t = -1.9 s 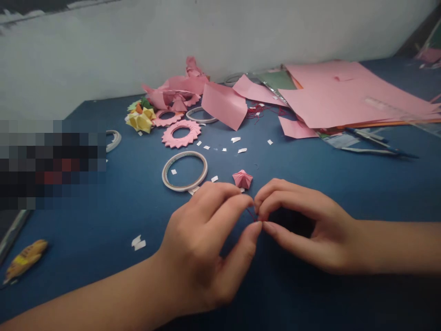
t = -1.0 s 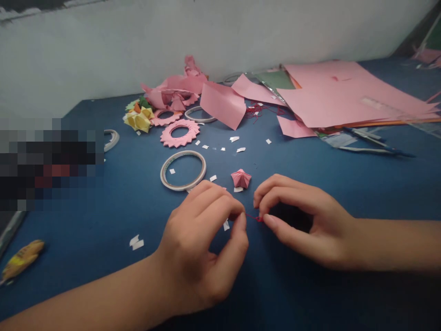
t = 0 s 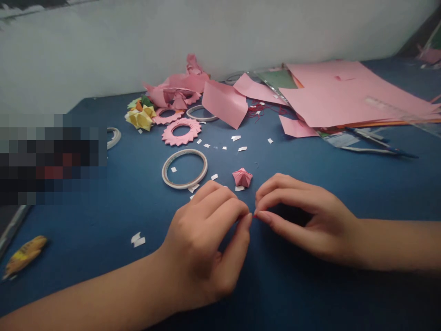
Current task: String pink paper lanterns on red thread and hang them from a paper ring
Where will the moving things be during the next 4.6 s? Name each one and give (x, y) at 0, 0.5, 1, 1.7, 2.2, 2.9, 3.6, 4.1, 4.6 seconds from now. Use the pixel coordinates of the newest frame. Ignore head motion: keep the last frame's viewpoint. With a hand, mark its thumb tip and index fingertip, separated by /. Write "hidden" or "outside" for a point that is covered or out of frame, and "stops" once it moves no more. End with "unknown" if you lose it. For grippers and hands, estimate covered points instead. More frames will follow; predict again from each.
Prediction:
left hand: (242, 216)/(252, 226) (248, 219)/(257, 228) (248, 222)/(257, 227) (247, 223)/(257, 226) (248, 222)/(253, 219) (248, 223)/(256, 226) (247, 222)/(257, 229) (248, 217)/(257, 231) (245, 214)/(256, 232)
right hand: (263, 216)/(259, 220) (264, 217)/(261, 220) (263, 217)/(260, 219) (263, 216)/(261, 220) (264, 214)/(262, 216) (264, 216)/(261, 218) (262, 218)/(260, 220) (266, 212)/(254, 215) (273, 209)/(254, 212)

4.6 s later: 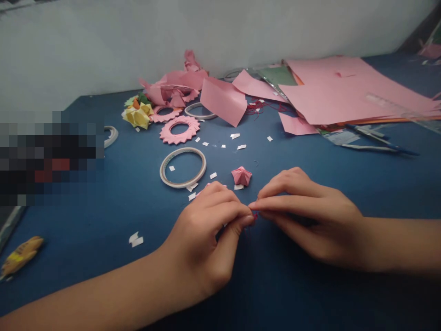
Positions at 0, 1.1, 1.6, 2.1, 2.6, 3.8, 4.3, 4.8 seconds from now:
left hand: (244, 213)/(256, 232) (240, 210)/(249, 229) (245, 215)/(254, 227) (246, 217)/(251, 225) (248, 221)/(254, 227) (249, 221)/(256, 241) (252, 219)/(256, 245) (251, 218)/(256, 241)
right hand: (273, 208)/(253, 212) (268, 214)/(262, 216) (267, 215)/(262, 218) (268, 215)/(265, 217) (266, 215)/(261, 213) (266, 219)/(263, 224) (270, 216)/(261, 219) (266, 217)/(266, 224)

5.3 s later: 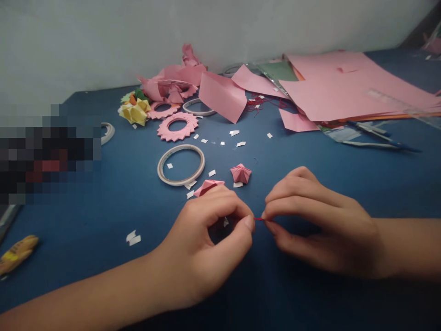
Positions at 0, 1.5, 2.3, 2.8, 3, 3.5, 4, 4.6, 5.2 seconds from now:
red thread: (259, 219) (263, 212) (260, 220) (261, 220) (264, 225) (262, 219) (260, 217) (263, 230) (267, 237)
left hand: (248, 217)/(253, 241) (265, 224)/(249, 260) (250, 219)/(261, 227) (255, 218)/(262, 237) (259, 220)/(263, 240) (252, 211)/(264, 224) (258, 221)/(259, 243) (266, 229)/(265, 252) (264, 225)/(269, 248)
right hand: (267, 218)/(268, 225) (270, 204)/(270, 207) (272, 220)/(270, 225) (271, 214)/(267, 219) (271, 215)/(264, 218) (269, 227)/(264, 215) (271, 216)/(268, 226) (270, 237)/(261, 234) (280, 245)/(280, 257)

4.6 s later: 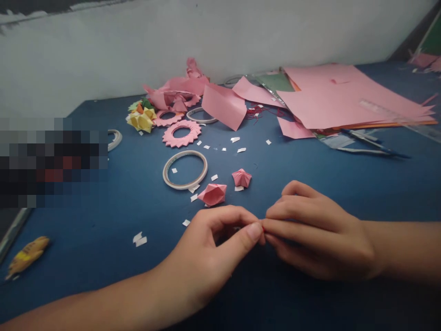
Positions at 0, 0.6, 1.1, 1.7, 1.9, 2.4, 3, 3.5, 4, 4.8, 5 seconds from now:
red thread: (263, 230) (266, 235) (265, 233) (250, 203) (250, 206) (260, 217) (257, 216) (255, 215) (256, 216) (266, 225) (266, 226)
left hand: (265, 228)/(265, 250) (264, 225)/(269, 246) (266, 225)/(268, 246) (236, 198)/(244, 215) (235, 196)/(242, 217) (256, 214)/(257, 237) (241, 204)/(249, 228) (230, 193)/(237, 211) (226, 186)/(233, 199) (250, 218)/(262, 216) (250, 216)/(262, 221)
right hand: (270, 236)/(261, 233) (279, 243)/(279, 253) (271, 236)/(275, 253) (273, 209)/(263, 218) (275, 214)/(268, 228) (268, 223)/(260, 219) (266, 223)/(266, 230) (266, 228)/(267, 230) (266, 230)/(269, 232) (269, 233)/(273, 236) (270, 233)/(274, 239)

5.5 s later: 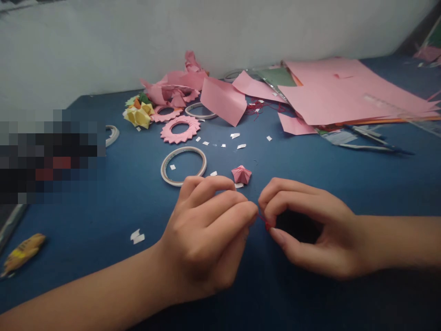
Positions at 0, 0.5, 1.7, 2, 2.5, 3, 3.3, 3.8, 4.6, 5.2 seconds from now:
red thread: (266, 222) (266, 224) (265, 216) (262, 214) (263, 216) (264, 217) (263, 218) (263, 219) (264, 221) (261, 224)
left hand: (242, 214)/(255, 217) (250, 222)/(263, 223) (244, 214)/(255, 217) (242, 213)/(250, 214) (253, 242)/(255, 224) (248, 229)/(254, 220) (246, 227)/(252, 220) (239, 217)/(253, 218) (250, 218)/(257, 224) (249, 218)/(254, 231)
right hand: (271, 230)/(274, 235) (270, 232)/(271, 235) (278, 219)/(267, 222) (265, 221)/(257, 220) (263, 222)/(264, 224) (264, 220)/(270, 224) (262, 220)/(270, 226) (263, 220)/(270, 226) (264, 223)/(272, 227) (264, 225)/(264, 229)

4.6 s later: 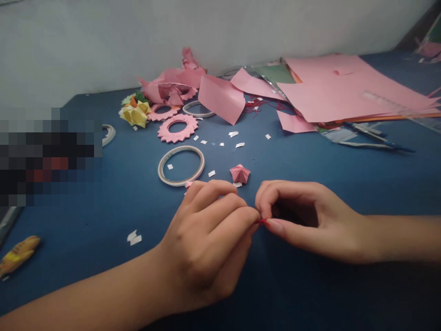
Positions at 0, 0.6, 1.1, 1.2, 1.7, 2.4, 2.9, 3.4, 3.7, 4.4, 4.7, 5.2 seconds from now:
red thread: (263, 222) (260, 224) (258, 221) (258, 221) (256, 221) (255, 220) (256, 219) (256, 218) (255, 216) (261, 216) (257, 220) (257, 208)
left hand: (248, 218)/(256, 225) (248, 219)/(253, 232) (247, 221)/(249, 232) (248, 220)/(248, 231) (243, 215)/(243, 228) (240, 215)/(241, 226) (236, 210)/(238, 225) (238, 212)/(245, 227) (237, 208)/(241, 223) (245, 215)/(253, 216) (247, 221)/(254, 231) (251, 211)/(267, 216)
right hand: (263, 224)/(271, 228) (263, 226)/(263, 230) (260, 222)/(263, 228) (259, 222)/(263, 228) (260, 224)/(262, 230) (260, 222)/(264, 230) (263, 223)/(270, 231) (262, 218)/(268, 229) (262, 219)/(271, 230) (264, 218)/(271, 225) (263, 222)/(265, 230) (270, 225)/(267, 237)

